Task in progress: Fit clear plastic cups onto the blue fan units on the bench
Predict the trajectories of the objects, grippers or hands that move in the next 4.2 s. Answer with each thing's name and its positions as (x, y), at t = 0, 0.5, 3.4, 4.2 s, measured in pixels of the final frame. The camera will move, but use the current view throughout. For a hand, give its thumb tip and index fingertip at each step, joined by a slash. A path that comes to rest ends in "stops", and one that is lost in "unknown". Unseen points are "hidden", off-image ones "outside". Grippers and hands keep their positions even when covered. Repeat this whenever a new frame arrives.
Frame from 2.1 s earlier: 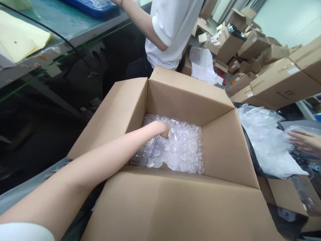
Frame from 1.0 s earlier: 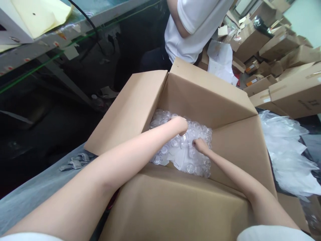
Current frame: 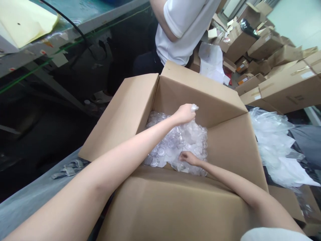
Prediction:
clear plastic packing bag: (183, 139) (185, 141) (179, 138) (195, 142)
left hand: (192, 115)/(193, 116) (199, 126)/(189, 123) (180, 105)/(178, 102) (212, 106)/(208, 111)
right hand: (177, 149)/(177, 148) (196, 115)/(197, 117) (183, 99)/(181, 102) (205, 128)/(213, 104)

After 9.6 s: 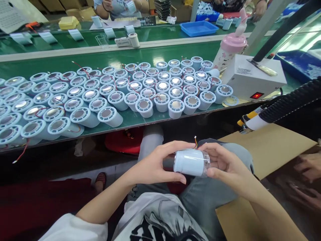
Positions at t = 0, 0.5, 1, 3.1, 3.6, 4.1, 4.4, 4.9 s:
blue fan unit with wire: (189, 163) (192, 166) (210, 137) hidden hidden (175, 131) (187, 148) (183, 158)
clear plastic cup: (198, 163) (202, 168) (215, 144) hidden hidden hidden hidden hidden
clear plastic cup: hidden hidden hidden hidden hidden hidden (269, 187) (200, 155)
left hand: (187, 187)/(196, 147) (190, 192)/(200, 150) (209, 140)/(214, 123) unknown
right hand: (203, 170)/(198, 152) (208, 155)/(200, 157) (226, 138)/(209, 140) unknown

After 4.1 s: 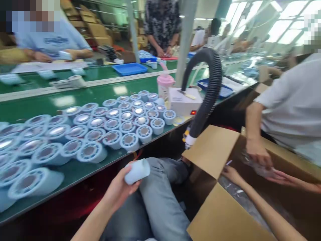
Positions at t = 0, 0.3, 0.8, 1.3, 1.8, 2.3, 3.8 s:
blue fan unit with wire: (137, 171) (150, 187) (147, 204) (148, 199) (149, 199) (148, 207) (149, 205)
clear plastic cup: hidden (223, 194) (166, 189) (157, 198) (158, 198) (155, 206) (156, 203)
left hand: (134, 167)/(139, 165) (151, 173)/(156, 178) (153, 202)/(156, 194) (153, 223)/(158, 183) (145, 221)/(153, 178) outside/(153, 185) (143, 240)/(151, 182)

